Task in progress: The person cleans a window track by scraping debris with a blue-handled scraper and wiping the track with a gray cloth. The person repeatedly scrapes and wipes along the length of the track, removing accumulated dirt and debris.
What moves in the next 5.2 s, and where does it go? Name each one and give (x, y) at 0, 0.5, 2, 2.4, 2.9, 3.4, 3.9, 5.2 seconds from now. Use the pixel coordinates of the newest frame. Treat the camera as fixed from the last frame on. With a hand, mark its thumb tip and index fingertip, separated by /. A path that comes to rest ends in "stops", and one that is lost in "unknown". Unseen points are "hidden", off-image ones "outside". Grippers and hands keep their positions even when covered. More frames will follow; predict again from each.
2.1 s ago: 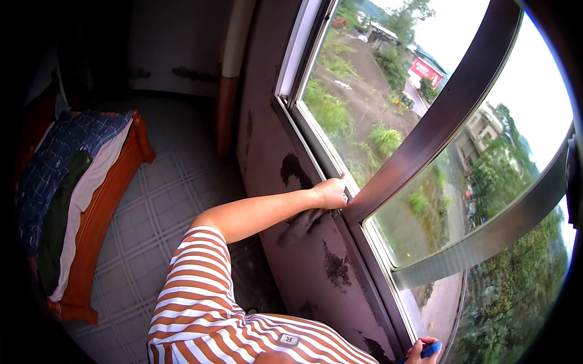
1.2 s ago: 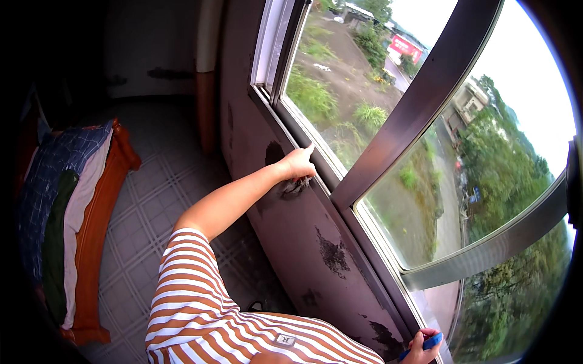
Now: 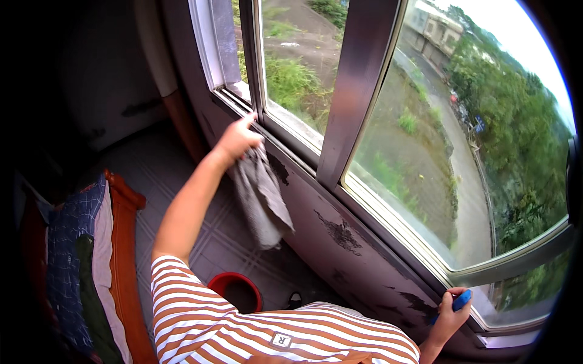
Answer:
gray cloth: (261, 196) (231, 127) (314, 220) (318, 227) (336, 236) (293, 247) (232, 287) (220, 301)
blue-handled scraper: (455, 304) (447, 299) (469, 318) (466, 316) (461, 314) (458, 310) (413, 292) (356, 220)
aluminum-framed sliding window pane: (392, 123) (427, 138) (500, 206) (506, 208) (513, 211) (447, 153) stops
left hand: (257, 141)/(255, 115) (236, 109)/(242, 93) (319, 178)/(330, 156) (327, 186)/(338, 161) (346, 206)/(354, 178) (290, 232)/(303, 210) (225, 266)/(224, 255) (212, 291)/(209, 285)
right hand: (447, 297)/(452, 295) (440, 295)/(450, 292) (465, 317)/(473, 315) (463, 315)/(472, 312) (452, 311)/(459, 309) (446, 303)/(456, 297) (433, 291)/(441, 278) (366, 242)/(389, 235)

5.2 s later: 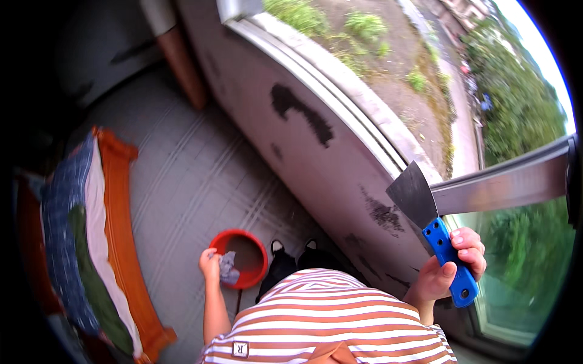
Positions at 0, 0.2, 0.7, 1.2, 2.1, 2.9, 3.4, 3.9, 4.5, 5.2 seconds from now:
gray cloth: (227, 268) (219, 237) (253, 90) (279, 55) (280, 60) (274, 57) (371, 42) (445, 93) (444, 150) (488, 227)
blue-handled scraper: (435, 233) (455, 227) (441, 197) (421, 157) (431, 207) (442, 239) (434, 265) (402, 283) (378, 272) (421, 295)
left hand: (218, 256)/(215, 250) (205, 221)/(204, 210) (214, 67)/(211, 48) (278, 43)/(287, 32) (281, 48)/(290, 41) (274, 39)/(282, 35) (343, 22)/(367, 18) (473, 90)/(485, 86) (504, 173)/(491, 184) (517, 244)/(505, 259)
right hand: (449, 267)/(462, 255) (456, 264)/(473, 259) (426, 236)/(451, 228) (424, 166)/(449, 180) (482, 230)/(501, 231) (428, 224)/(451, 229) (443, 267)/(456, 276) (423, 348)/(431, 346) outside/(379, 359) (411, 363)/outside

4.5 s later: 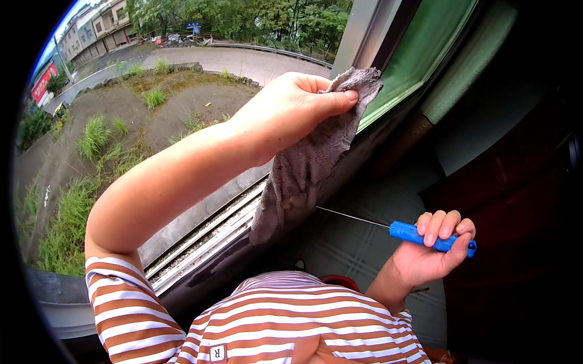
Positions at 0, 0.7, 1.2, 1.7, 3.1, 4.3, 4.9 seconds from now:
gray cloth: (310, 155) (394, 135) (402, 141) (340, 178) (288, 186) (300, 177) (264, 189)
blue-handled scraper: (401, 230) (422, 197) (411, 169) (393, 138) (363, 158) (312, 187) (360, 161)
aluminum-framed sliding window pane: (414, 50) (414, 50) (414, 50) (414, 50) (399, 34) (391, 72) (391, 72)
left hand: (354, 99)/(352, 111) (420, 114)/(417, 119) (406, 150)/(402, 149) (336, 193)/(339, 189) (370, 102)/(345, 40) (323, 145)/(311, 79) (313, 194)/(315, 178)
right hand: (470, 237)/(459, 232) (467, 212)/(466, 211) (444, 174)/(449, 176) (389, 133)/(404, 128) (331, 150)/(350, 145) (305, 167)/(316, 164) (335, 158)/(358, 146)

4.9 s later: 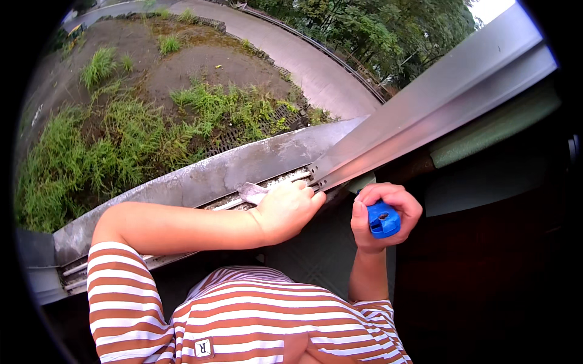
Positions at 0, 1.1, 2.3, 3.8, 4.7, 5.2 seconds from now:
gray cloth: (255, 194) (283, 225) (267, 231) (288, 216) (208, 207) (263, 187)
blue-handled scraper: (378, 215) (367, 212) (341, 224) (349, 216) (341, 212) (389, 184)
aluminum-framed sliding window pane: (446, 118) (446, 118) (446, 118) (446, 118) (440, 151) (448, 140)
left hand: (307, 216)/(315, 201) (335, 195)/(320, 188) (283, 221)/(280, 217) (266, 227)/(266, 221) (258, 234)/(247, 228) (317, 208)/(309, 203)
right hand: (351, 200)/(383, 199) (362, 199)/(380, 205) (324, 190)/(336, 205) (351, 189)/(356, 202) (369, 182)/(375, 191) (413, 161)/(415, 171)

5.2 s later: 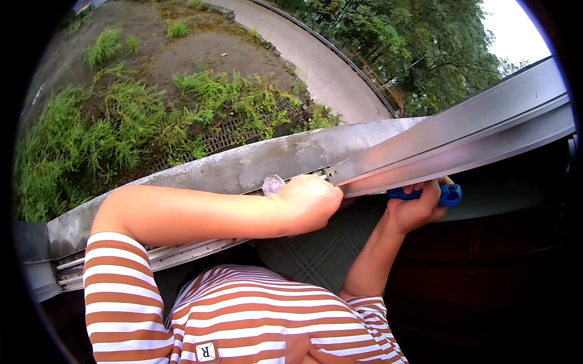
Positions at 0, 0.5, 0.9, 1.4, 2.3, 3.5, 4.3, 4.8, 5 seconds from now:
gray cloth: (274, 187) (281, 185) (325, 207) (260, 237) (247, 195) (338, 203) (298, 229) (320, 249) (328, 246)
blue-handled scraper: (405, 193) (421, 181) (407, 190) (365, 213) (400, 205) (405, 201) (414, 255) (414, 259) (420, 242)
aluminum-framed sliding window pane: (460, 153) (458, 151) (458, 151) (447, 165) (451, 170) (468, 135) (484, 142) stops
left hand: (328, 210)/(320, 205) (323, 217)/(315, 212) (303, 218)/(298, 215) (243, 242)/(243, 236) (311, 217)/(296, 211) (331, 214)/(320, 211) (328, 211)/(331, 204) (389, 209)/(399, 208) (397, 204)/(407, 202)
right hand: (431, 173)/(432, 183) (438, 163)/(439, 171) (434, 170)/(433, 180) (400, 187)/(400, 200) (426, 182)/(427, 177) (425, 179)/(431, 188) (458, 257)/(458, 258) (464, 264)/(455, 266) (460, 251)/(452, 253)

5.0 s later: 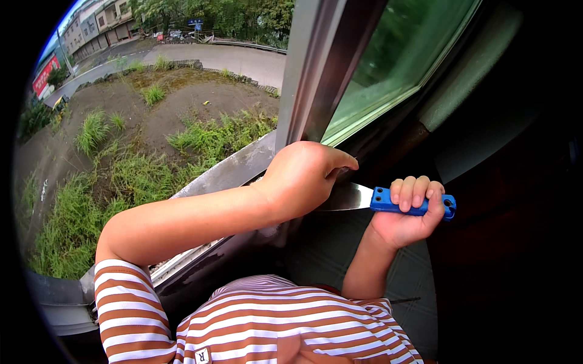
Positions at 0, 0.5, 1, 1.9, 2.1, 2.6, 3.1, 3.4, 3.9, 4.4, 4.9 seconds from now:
gray cloth: (278, 232) (327, 165) (295, 188) (272, 192) (277, 193) (280, 192) (283, 192) (283, 195) (224, 238) (253, 242) (247, 232)
blue-handled scraper: (381, 199) (366, 167) (353, 163) (364, 131) (368, 134) (364, 138) (369, 142) (365, 153) (271, 216) (323, 185) (311, 187)
aluminum-framed sliding window pane: (387, 64) (387, 64) (387, 64) (387, 64) (387, 64) (387, 64) outside outside (413, 3) (400, 32) (394, 42)
left hand: (336, 169)/(349, 164) (298, 196)/(321, 171) (278, 192)/(281, 177) (335, 181)/(337, 147) (343, 176)/(341, 147) (341, 82)/(325, 3) (373, 47)/outside (380, 49)/outside (381, 47)/outside (395, 48)/outside (393, 44)/outside
right hand: (439, 192)/(429, 198) (381, 150)/(388, 158) (364, 137)/(374, 147) (344, 114)/(358, 123) (345, 116)/(359, 127) (351, 118)/(364, 125) (360, 124)/(368, 121) (358, 133)/(351, 141) (302, 197)/(288, 203) (355, 149)/(332, 163) (346, 147)/(325, 164)

